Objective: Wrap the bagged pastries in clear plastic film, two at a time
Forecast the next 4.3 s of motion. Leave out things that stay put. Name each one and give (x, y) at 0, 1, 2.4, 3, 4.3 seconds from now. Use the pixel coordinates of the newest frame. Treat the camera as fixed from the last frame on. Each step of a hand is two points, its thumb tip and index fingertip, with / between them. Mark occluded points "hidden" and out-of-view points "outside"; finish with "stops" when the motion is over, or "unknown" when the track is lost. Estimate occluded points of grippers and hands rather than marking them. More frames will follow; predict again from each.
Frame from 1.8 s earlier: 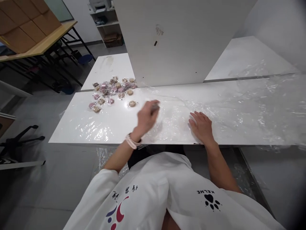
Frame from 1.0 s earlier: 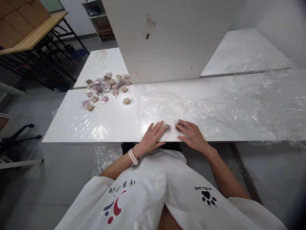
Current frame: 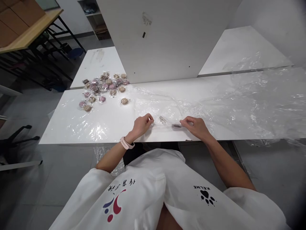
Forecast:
small bagged pastry: (163, 119) (165, 115) (158, 125) (158, 118) (158, 113)
dark brown bagged pastry: (177, 126) (176, 116) (171, 123) (171, 118) (171, 113)
clear plastic film sheet: (166, 114) (165, 109) (162, 114) (160, 112) (162, 111)
left hand: (152, 120)/(152, 122) (162, 121)/(169, 118) (158, 126)/(158, 124) (156, 116)/(151, 119) (152, 109)/(155, 107)
right hand: (181, 120)/(184, 126) (181, 122)/(175, 117) (173, 102)/(175, 104) (169, 120)/(167, 119) (173, 109)/(173, 106)

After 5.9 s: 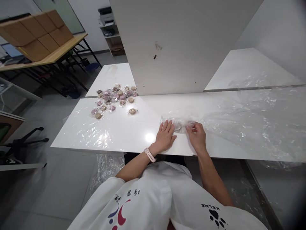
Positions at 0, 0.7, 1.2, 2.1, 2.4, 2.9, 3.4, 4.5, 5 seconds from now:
small bagged pastry: (177, 127) (170, 126) (168, 121) (198, 99) (212, 89) (212, 89) (212, 89) (212, 89) hidden
dark brown bagged pastry: (179, 127) (171, 126) (169, 121) (199, 99) (212, 89) (212, 89) (212, 89) (212, 89) hidden
clear plastic film sheet: (179, 125) (170, 123) (168, 121) (208, 89) (212, 88) (212, 88) (212, 88) (212, 88) hidden
clear plastic film sheet: hidden (227, 128) (227, 128) (227, 128) (234, 118) (192, 133) (167, 130) (165, 129) (174, 128)
left hand: (176, 136)/(175, 126) (165, 128)/(171, 123) (165, 118)/(164, 116) (152, 141)/(151, 130) (153, 140)/(151, 131) (162, 130)/(163, 128) (127, 134)/(126, 134) (126, 132)/(129, 130) (148, 120)/(148, 115)
right hand: (186, 127)/(187, 124) (176, 130)/(171, 124) (169, 121)/(166, 115) (208, 78)/(210, 82) (206, 117)/(210, 115) (153, 150)/(153, 153) (214, 130)/(216, 124) unknown

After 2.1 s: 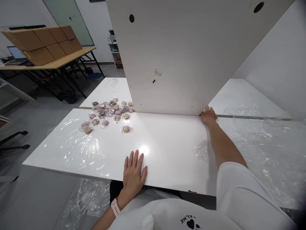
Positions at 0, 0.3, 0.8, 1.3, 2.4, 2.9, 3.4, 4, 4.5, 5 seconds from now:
small bagged pastry: (195, 123) (209, 115) (209, 115) (209, 115) (209, 115) hidden hidden hidden hidden hidden
dark brown bagged pastry: (196, 123) (209, 115) (209, 115) (209, 115) (209, 115) hidden hidden hidden hidden hidden
clear plastic film sheet: (239, 147) (232, 150) (190, 165) (162, 157) (160, 157) (169, 157) (161, 157) stops
golden bagged pastry: (127, 129) (127, 129) (127, 129) (127, 129) (127, 129) (127, 129) (123, 123) hidden hidden (164, 163)
tan bagged pastry: (126, 116) (126, 116) (126, 116) (126, 116) (126, 116) (126, 116) (126, 116) (128, 115) (138, 135) (155, 164)
left hand: (144, 166)/(144, 153) (145, 165)/(144, 153) (155, 157)/(157, 154) (117, 156)/(116, 156) (116, 155)/(119, 151) (142, 141)/(143, 134) (125, 124)/(127, 119) (129, 118)/(131, 111) (166, 170)/(172, 157) (155, 184)/(159, 164)
right hand: (204, 103)/(206, 105) (204, 143)/(207, 140) (143, 184)/(144, 187) (212, 163)/(214, 154) unknown

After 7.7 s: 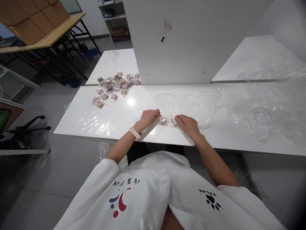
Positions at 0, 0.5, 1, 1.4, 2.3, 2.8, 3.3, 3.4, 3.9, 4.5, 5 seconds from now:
clear plastic film sheet: (179, 110) (182, 109) (190, 110) (192, 114) (195, 115) (180, 104) (178, 108) (176, 111) (177, 113) (183, 107) (184, 106)
golden bagged pastry: (175, 121) (175, 122) (176, 122) (176, 124) (179, 123) (176, 125) (178, 127) (177, 130) (176, 130) (179, 120) (178, 118)
tan bagged pastry: (163, 120) hidden hidden hidden hidden (175, 125) (177, 127) (176, 130) (175, 130) (177, 120) (177, 118)
left hand: (159, 115)/(158, 115) (150, 125)/(157, 126) (173, 127)/(176, 118) (171, 128)/(178, 123) (169, 132)/(179, 122) (172, 127)/(175, 122) (171, 130)/(174, 129) (170, 132)/(174, 131) (171, 134)/(174, 131) (177, 113)/(175, 114) (174, 114)/(175, 114)
right hand: (177, 119)/(175, 118) (164, 127)/(159, 119) (168, 129)/(165, 127) (196, 137)/(196, 132) (177, 124)/(174, 125) (185, 90)/(183, 85) (178, 120)/(173, 118) (174, 115)/(165, 113) (184, 100)/(184, 103) (182, 116)/(181, 118) (178, 123)/(179, 115)

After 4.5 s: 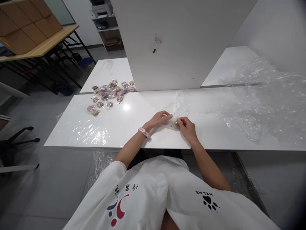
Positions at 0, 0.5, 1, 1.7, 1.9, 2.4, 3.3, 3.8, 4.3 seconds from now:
clear plastic film sheet: (177, 112) (178, 111) (177, 111) (231, 90) outside (204, 85) (208, 85) hidden hidden
golden bagged pastry: (174, 124) (173, 122) (179, 113) (233, 90) outside hidden hidden hidden hidden
tan bagged pastry: (173, 124) (172, 122) (177, 113) (232, 90) outside hidden hidden hidden hidden
clear plastic film sheet: hidden hidden (255, 114) (255, 114) (255, 114) (255, 114) (186, 122) (187, 114) (167, 118)
left hand: (172, 118)/(170, 119) (170, 119)/(170, 119) (170, 108)/(168, 102) (160, 105)/(160, 103) (162, 106)/(160, 102) (162, 106)/(161, 101) (153, 127)/(152, 128) (145, 110)/(143, 114) (116, 130)/(116, 134)
right hand: (177, 120)/(177, 122) (174, 127)/(174, 120) (182, 107)/(181, 107) (244, 84)/(232, 83) (291, 57)/outside (204, 89)/(205, 83) (193, 132)/(196, 129) (213, 110)/(214, 111) (178, 143)/(174, 142)

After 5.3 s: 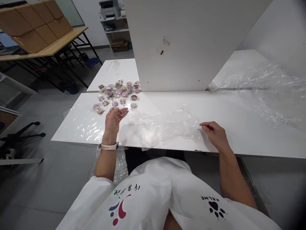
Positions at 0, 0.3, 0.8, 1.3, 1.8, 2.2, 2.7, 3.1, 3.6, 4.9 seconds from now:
clear plastic film sheet: (165, 127) (163, 127) (162, 131) (165, 130) (179, 124) (179, 124) (179, 124) (179, 124) (179, 124) (184, 125)
speckled bagged pastry: (113, 118) (113, 118) (113, 118) (113, 118) (113, 118) (112, 116) (134, 112) (154, 108) (174, 136) (182, 139)
greyish bagged pastry: (134, 105) (134, 105) (134, 105) (134, 105) (134, 105) (134, 105) (140, 101) (157, 105) (174, 128) (175, 130)
left hand: (120, 107)/(119, 111) (123, 118)/(122, 126) (150, 135)/(148, 123) (155, 133)/(152, 119) (137, 114)/(136, 106) (115, 115)/(119, 111) (142, 104)/(144, 101) (154, 108)/(160, 101) (177, 150)/(180, 126) (141, 151)/(153, 145)
right hand: (203, 127)/(200, 126) (212, 121)/(207, 118) (183, 123)/(190, 130) (181, 121)/(178, 117) (186, 117)/(185, 109) (171, 149)/(166, 137) (173, 143)/(167, 135) (170, 147)/(166, 136) (204, 157)/(200, 161) (193, 153)/(186, 155)

